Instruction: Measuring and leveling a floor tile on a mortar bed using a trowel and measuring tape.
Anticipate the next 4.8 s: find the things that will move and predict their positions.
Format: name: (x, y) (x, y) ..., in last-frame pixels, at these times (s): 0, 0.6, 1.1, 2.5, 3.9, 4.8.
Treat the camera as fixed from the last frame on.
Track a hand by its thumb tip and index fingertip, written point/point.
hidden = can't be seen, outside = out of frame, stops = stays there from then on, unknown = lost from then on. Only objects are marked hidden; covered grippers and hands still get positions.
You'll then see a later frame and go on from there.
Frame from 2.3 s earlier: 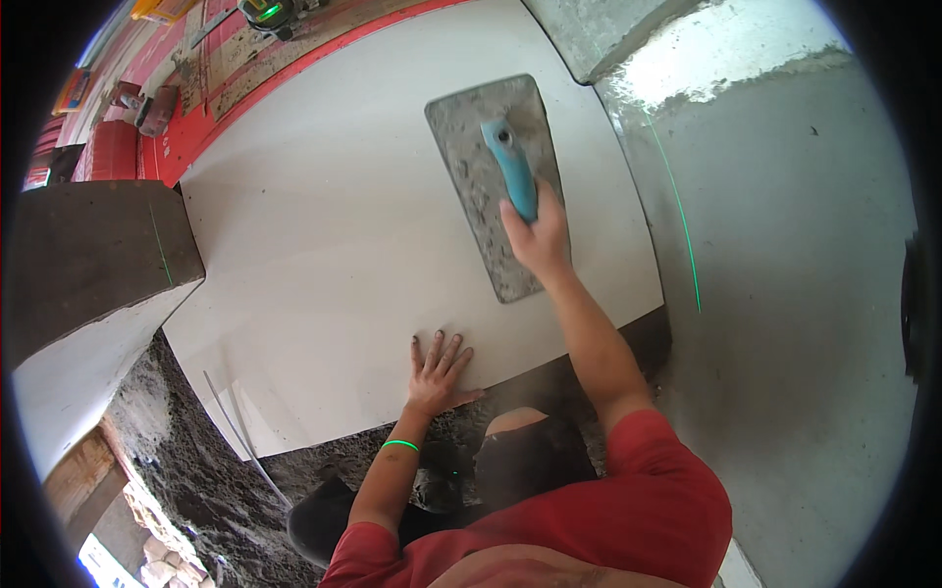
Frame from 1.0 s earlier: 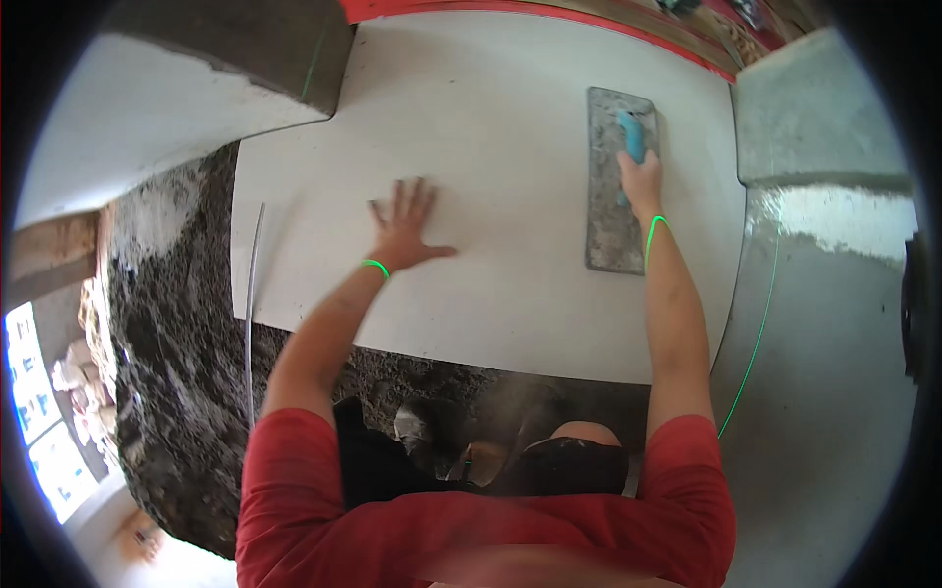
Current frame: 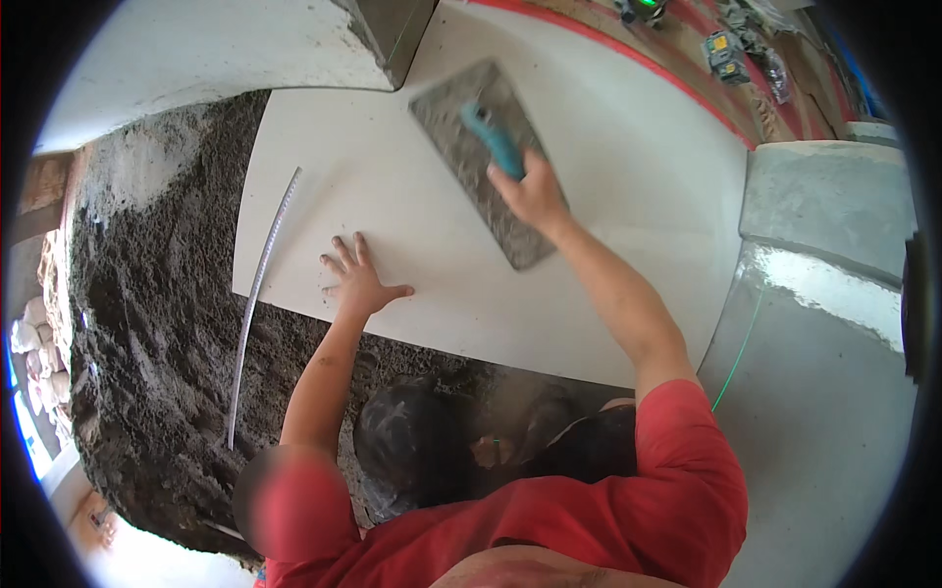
grey float trowel with teal handle: (487, 159) (490, 179) (456, 209) (694, 284) (698, 223) (691, 232)
right hand: (495, 179)/(508, 177) (484, 163)/(501, 163) (459, 229)/(465, 216) (693, 293)/(696, 295) (701, 220)/(702, 227) (744, 150)/(747, 154)

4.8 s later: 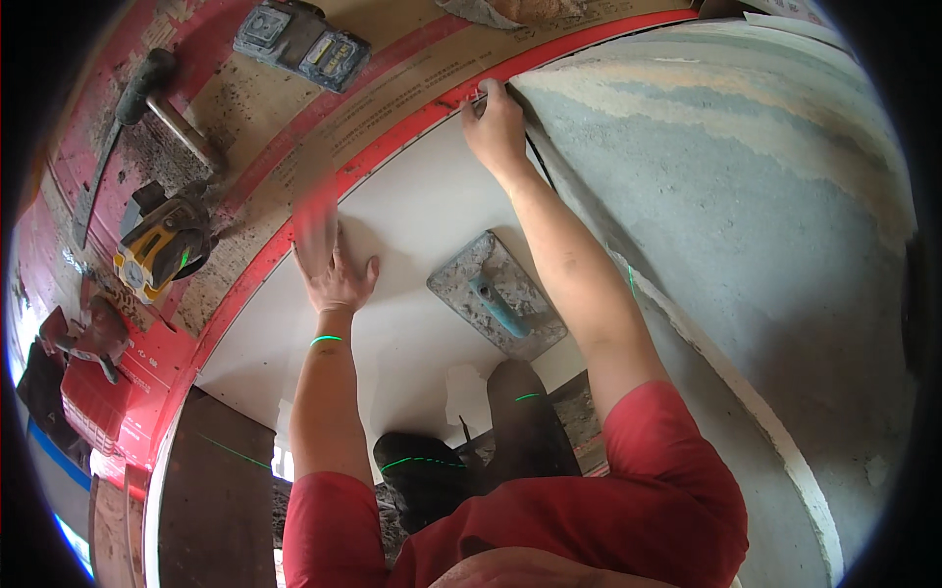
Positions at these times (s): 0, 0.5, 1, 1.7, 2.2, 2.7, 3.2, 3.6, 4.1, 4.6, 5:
right hand: (467, 102)/(479, 91) (471, 100)/(478, 91) (473, 98)/(478, 92) (481, 98)/(487, 100) (480, 101)/(481, 101) (489, 106)/(488, 105) (481, 111)/(481, 109) (479, 109)/(479, 105) (478, 114)/(480, 110) (483, 104)/(485, 101) (482, 102)/(479, 99)

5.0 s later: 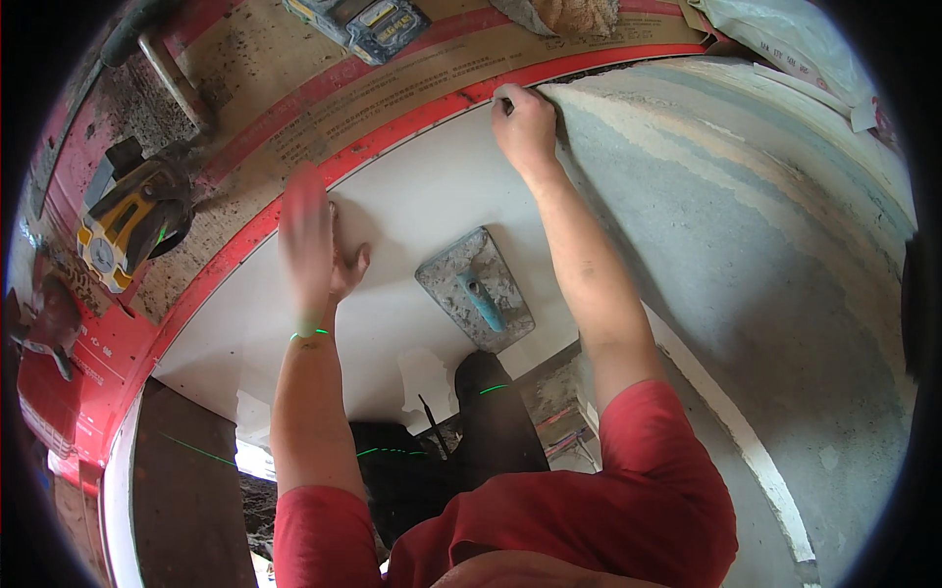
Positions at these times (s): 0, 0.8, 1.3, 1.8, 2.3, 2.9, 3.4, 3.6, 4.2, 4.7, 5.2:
grey float trowel with teal handle: (474, 290) (474, 290) (474, 290) (474, 290) (474, 290) (473, 296) (506, 339) (505, 333) (503, 340) (472, 310) (475, 309)
left hand: (363, 248)/(329, 203) (364, 246)/(329, 203) (363, 246)/(329, 203) (363, 244)/(328, 200) (361, 243)/(327, 200) (356, 237)/(327, 199) (434, 349)/(408, 336) (429, 350)/(404, 338) (415, 337)/(392, 325) stops
right hand: (500, 101)/(497, 97) (492, 103)/(492, 101) (497, 104)/(494, 99) (492, 104)/(494, 99) (483, 105)/(485, 95) (479, 282)/(492, 266) (504, 350)/(512, 333) (508, 352)/(513, 340) (502, 346)/(510, 334) (470, 322)/(478, 311) (461, 307)/(470, 297)

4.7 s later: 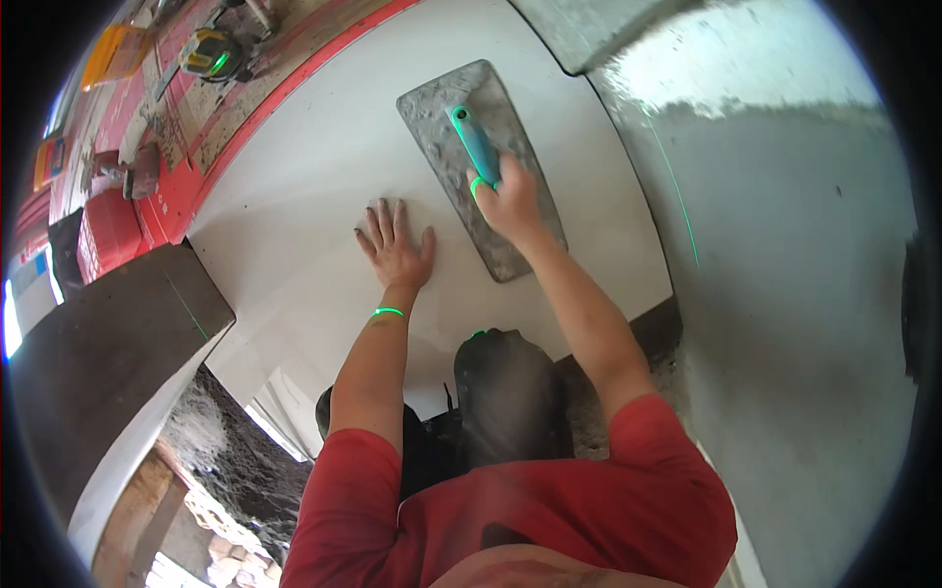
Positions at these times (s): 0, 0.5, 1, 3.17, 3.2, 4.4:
grey float trowel with teal handle: (480, 165) (476, 149) (444, 146) (358, 222) (343, 229) (318, 292)
right hand: (478, 181)/(488, 168) (454, 141)/(469, 136) (439, 158)/(454, 150) (347, 229)/(365, 222) (331, 238)/(346, 230) (257, 272)/(262, 257)

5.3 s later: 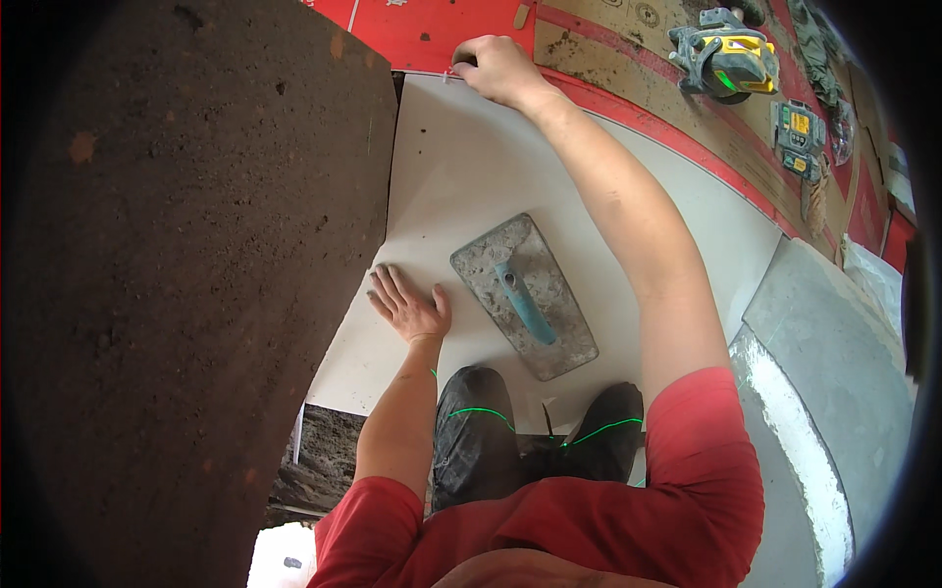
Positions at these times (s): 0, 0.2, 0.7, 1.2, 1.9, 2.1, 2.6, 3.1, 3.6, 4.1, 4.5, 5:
grey float trowel with teal handle: (523, 297) (523, 297) (523, 297) (528, 296) (529, 342) (496, 364) (434, 378) (454, 360) (506, 350) (624, 387) (633, 393) (634, 379)
left hand: (435, 288)/(389, 266) (437, 289)/(389, 268) (441, 287)/(394, 264) (439, 283)/(402, 258) (465, 432)/(455, 403) (464, 431)/(454, 405) (461, 433)/(454, 408) (459, 430)/(454, 410) (460, 427)/(456, 408) (490, 446)/(515, 424) (535, 432)/(546, 418) (531, 427)/(538, 414)
right hand: (459, 66)/(457, 66) (458, 71)/(460, 72) (470, 77)/(465, 75) (514, 308)/(531, 285) (513, 361)/(530, 355) (482, 391)/(498, 384) (439, 423)/(454, 410) (427, 391)/(439, 379) (483, 376)/(499, 367) (631, 399)/(637, 395) (637, 411)/(642, 407) (632, 414)/(638, 410)

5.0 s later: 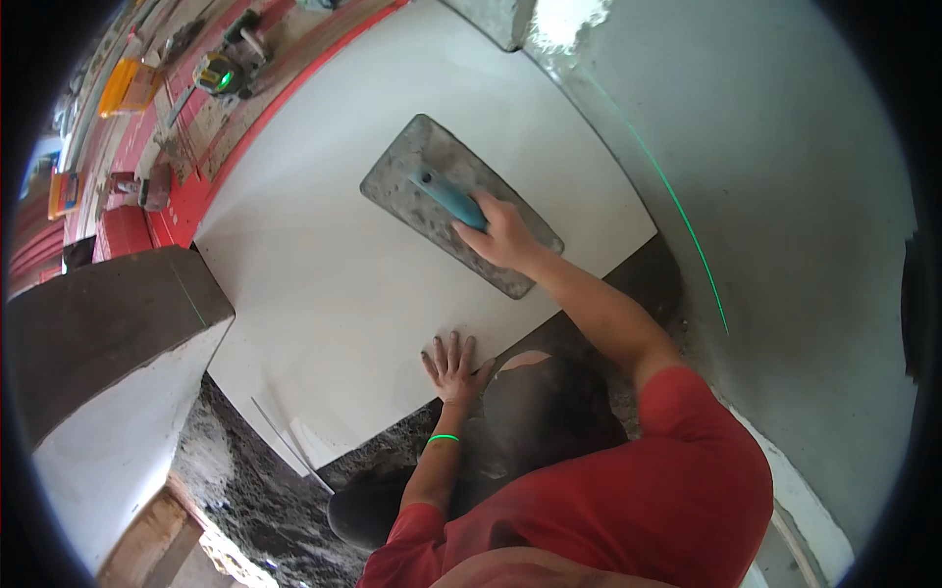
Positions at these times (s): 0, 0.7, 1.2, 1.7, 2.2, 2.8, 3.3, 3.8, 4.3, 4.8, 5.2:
grey float trowel with teal handle: (458, 203) (436, 231) (479, 227) (528, 215) (472, 214) (366, 336) (384, 306) (400, 222) (354, 204) stops
right hand: (464, 226)/(476, 217) (447, 242)/(461, 231) (464, 223)/(478, 215) (511, 211)/(527, 205) (466, 215)/(478, 205) (391, 343)/(389, 323) (389, 318)/(393, 301) (374, 214)/(391, 201) (338, 198)/(352, 188) (343, 203)/(357, 194) (341, 211)/(354, 200)

